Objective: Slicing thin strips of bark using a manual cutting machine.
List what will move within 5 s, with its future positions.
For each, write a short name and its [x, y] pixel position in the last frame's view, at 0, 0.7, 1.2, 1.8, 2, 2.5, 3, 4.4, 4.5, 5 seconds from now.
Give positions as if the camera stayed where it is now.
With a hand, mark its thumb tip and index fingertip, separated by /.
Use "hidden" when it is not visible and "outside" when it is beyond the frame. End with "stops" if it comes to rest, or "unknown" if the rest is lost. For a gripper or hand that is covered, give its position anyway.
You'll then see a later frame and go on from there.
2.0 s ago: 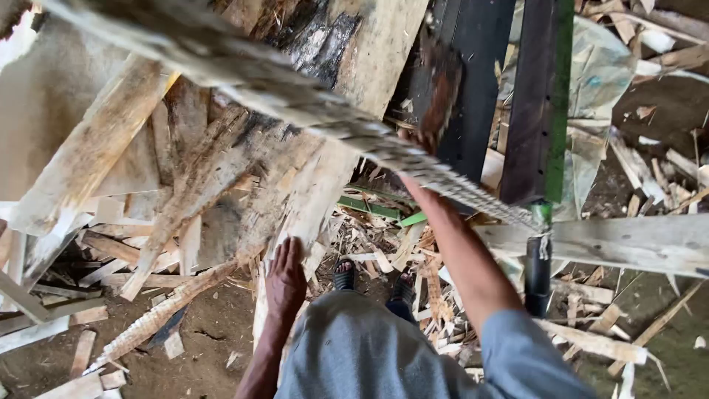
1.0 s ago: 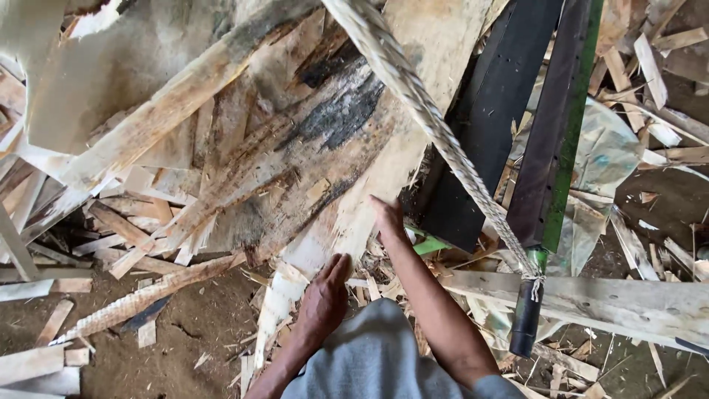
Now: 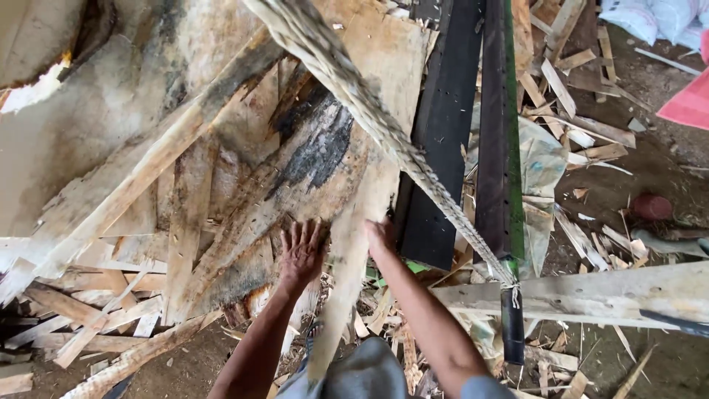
green cutter blade lever with black handle: [501, 161] [501, 161] [501, 161] [501, 161] [501, 161] [479, 165] [488, 161] [472, 176] [477, 181] [462, 179]
long pale bark strip: [377, 177] [370, 171] [424, 157] [433, 173] [436, 171] [432, 169] [426, 163] [432, 169] [427, 175] [416, 170]
left hand: [326, 244]/[319, 221] [316, 249]/[323, 222] [326, 240]/[319, 216] [419, 287]/[402, 271] [409, 258]/[412, 249] [412, 276]/[401, 253] [398, 232]/[397, 231] [410, 222]/[409, 211] [410, 221]/[409, 212] [392, 215]/[395, 210]
right hand: [363, 223]/[382, 217] [362, 244]/[371, 240] [415, 222]/[440, 216] [443, 240]/[446, 236] [475, 283]/[469, 272] [467, 305]/[475, 279] [479, 306]/[488, 279] [462, 307]/[472, 292] [467, 309]/[477, 301] [449, 304]/[454, 298]

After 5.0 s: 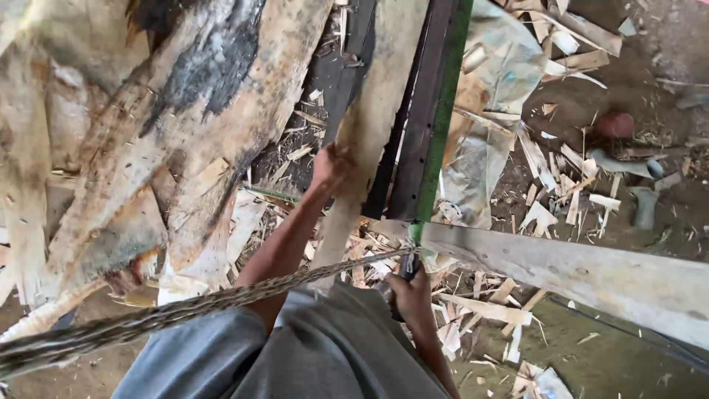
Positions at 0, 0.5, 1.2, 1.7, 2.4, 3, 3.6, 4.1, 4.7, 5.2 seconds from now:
green cutter blade lever with black handle: [432, 122] [457, 110] [463, 108] [463, 108] [458, 109] [456, 113] [442, 111] [468, 131] [504, 141] [504, 141]
long pale bark strip: [377, 100] [390, 96] [407, 51] [379, 55] [353, 73] [356, 69] [358, 67] [360, 71] [372, 85] [377, 81]
left hand: [345, 155]/[350, 148] [349, 176]/[347, 170] [389, 131]/[385, 112] [352, 116]/[358, 95] [325, 149]/[329, 108] [336, 144]/[332, 108] [344, 134]/[344, 111] [341, 111]/[346, 115] [349, 110]/[359, 110] [370, 98]/[368, 99]
right hand: [390, 274]/[399, 265] [424, 269]/[403, 259] [352, 225]/[363, 193] [326, 230]/[343, 197] [407, 292]/[420, 277] [412, 290]/[425, 277] [391, 269]/[403, 259] [421, 275]/[426, 266] [347, 261]/[359, 231] [370, 297]/[377, 287]

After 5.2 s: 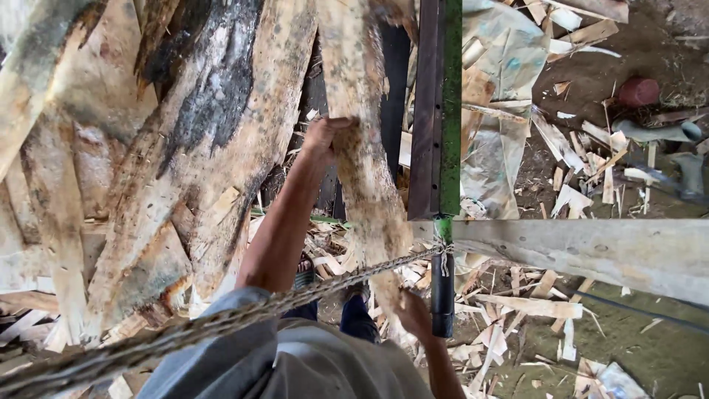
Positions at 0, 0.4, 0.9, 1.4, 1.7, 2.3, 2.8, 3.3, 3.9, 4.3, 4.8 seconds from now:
green cutter blade lever with black handle: [438, 116] [438, 116] [438, 116] [421, 164] [421, 165] [412, 155] [421, 145] [414, 146] [415, 147] [425, 140] [401, 173]
long pale bark strip: [354, 100] [298, 114] [232, 131] [281, 139] [274, 139] [246, 140] [224, 126] [269, 134] [270, 128] [249, 126] [250, 135]
left hand: [349, 117]/[350, 117] [285, 101]/[282, 92] [247, 138]/[232, 127] [294, 146]/[283, 148] [294, 154]/[290, 154] [291, 156]/[282, 153] [295, 183]/[294, 193] [283, 184]/[281, 182] [251, 161]/[269, 160] [233, 160]/[243, 156] [254, 170]/[240, 169]
right hand: [391, 304]/[397, 294] [408, 267]/[413, 262] [463, 226]/[445, 223] [419, 257]/[440, 230] [426, 260]/[447, 229] [398, 256]/[417, 241] [424, 273]/[439, 263] [418, 272]/[434, 263] [420, 271]/[436, 267] [426, 273]/[460, 240] [379, 298]/[388, 274]

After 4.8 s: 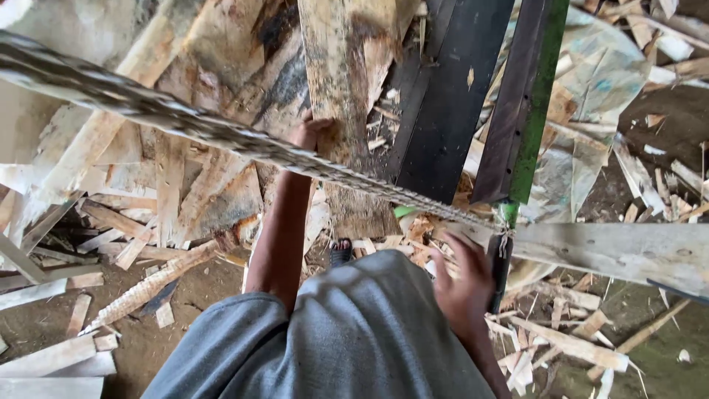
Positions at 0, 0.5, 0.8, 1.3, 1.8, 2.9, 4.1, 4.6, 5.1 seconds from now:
long pale bark strip: [335, 89] [378, 100] [417, 93] [395, 106] [383, 92] [392, 112] [3, 159] hidden hidden
left hand: [330, 122]/[317, 118] [375, 99]/[373, 76] [383, 137]/[379, 128] [388, 178]/[387, 175] [389, 194]/[389, 175] [396, 167]/[392, 151] [27, 222]/[11, 224] [213, 210]/[187, 200] [267, 167]/[241, 145]
right hand: [431, 252]/[445, 232] [375, 248]/[387, 213] [425, 225]/[411, 210] [388, 252]/[380, 248] [409, 234]/[403, 222] [413, 262]/[416, 242] [189, 214]/[176, 176] [251, 217]/[252, 195] [328, 189]/[336, 173]

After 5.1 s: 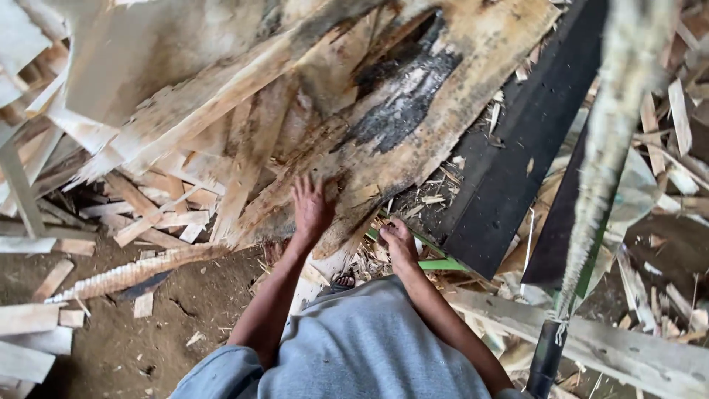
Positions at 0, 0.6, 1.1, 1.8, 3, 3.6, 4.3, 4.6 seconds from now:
wide bark sheet with black patch: [399, 111] [396, 109] [407, 139] [452, 145] [474, 144] [463, 152] [502, 144] [549, 130]
left hand: [337, 198]/[320, 173] [302, 190]/[278, 167] [313, 203]/[314, 202] [452, 203]/[421, 169] [555, 190]/[571, 183] [349, 187]/[341, 170] [359, 199]/[351, 174] [421, 232]/[415, 211]
right hand: [382, 231]/[390, 218] [404, 186]/[412, 184] [431, 177]/[440, 175] [463, 220]/[462, 216] [467, 234]/[472, 233] [459, 231]/[487, 233] [477, 216]/[488, 224] [525, 188]/[545, 185]

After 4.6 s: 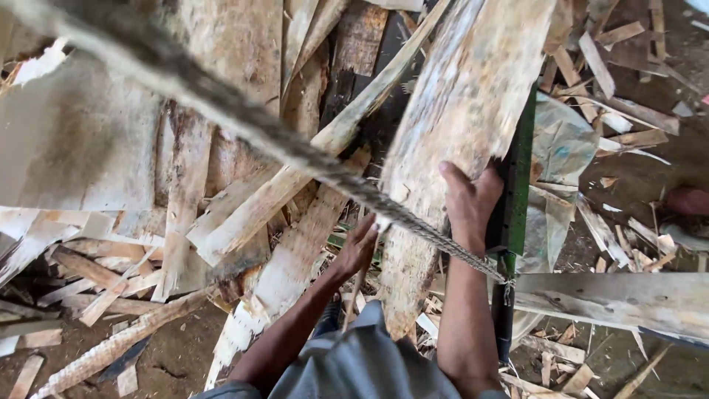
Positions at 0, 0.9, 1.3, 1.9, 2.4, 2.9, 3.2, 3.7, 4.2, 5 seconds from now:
green cutter blade lever with black handle: [515, 177] [515, 177] [515, 177] [515, 177] [515, 177] [542, 162] [546, 157] [519, 151] [503, 151] [496, 152]
wide bark sheet with black patch: [465, 105] [361, 116] [365, 111] [371, 119] [405, 122] [408, 137] [400, 144] [410, 150] [422, 161] [433, 144]
ragged pale bark offcut: hidden [454, 119] [454, 119] [463, 235] [498, 285] hidden hidden hidden hidden hidden
left hand: [377, 230]/[370, 212] [284, 188]/[300, 186] [283, 155]/[297, 156] [320, 180]/[327, 171] [360, 199]/[354, 187] [365, 218]/[360, 197] [332, 218]/[349, 208] [372, 226]/[365, 214] [387, 231]/[382, 214] [395, 206]/[395, 194]
right hand: [444, 164]/[463, 156] [400, 235]/[416, 219] [391, 209]/[391, 215] [455, 259]/[460, 264] [488, 291]/[495, 298] [501, 283]/[490, 280] [491, 296]/[498, 286] [482, 298]/[490, 288] [478, 290]/[485, 280] [469, 290]/[484, 277]

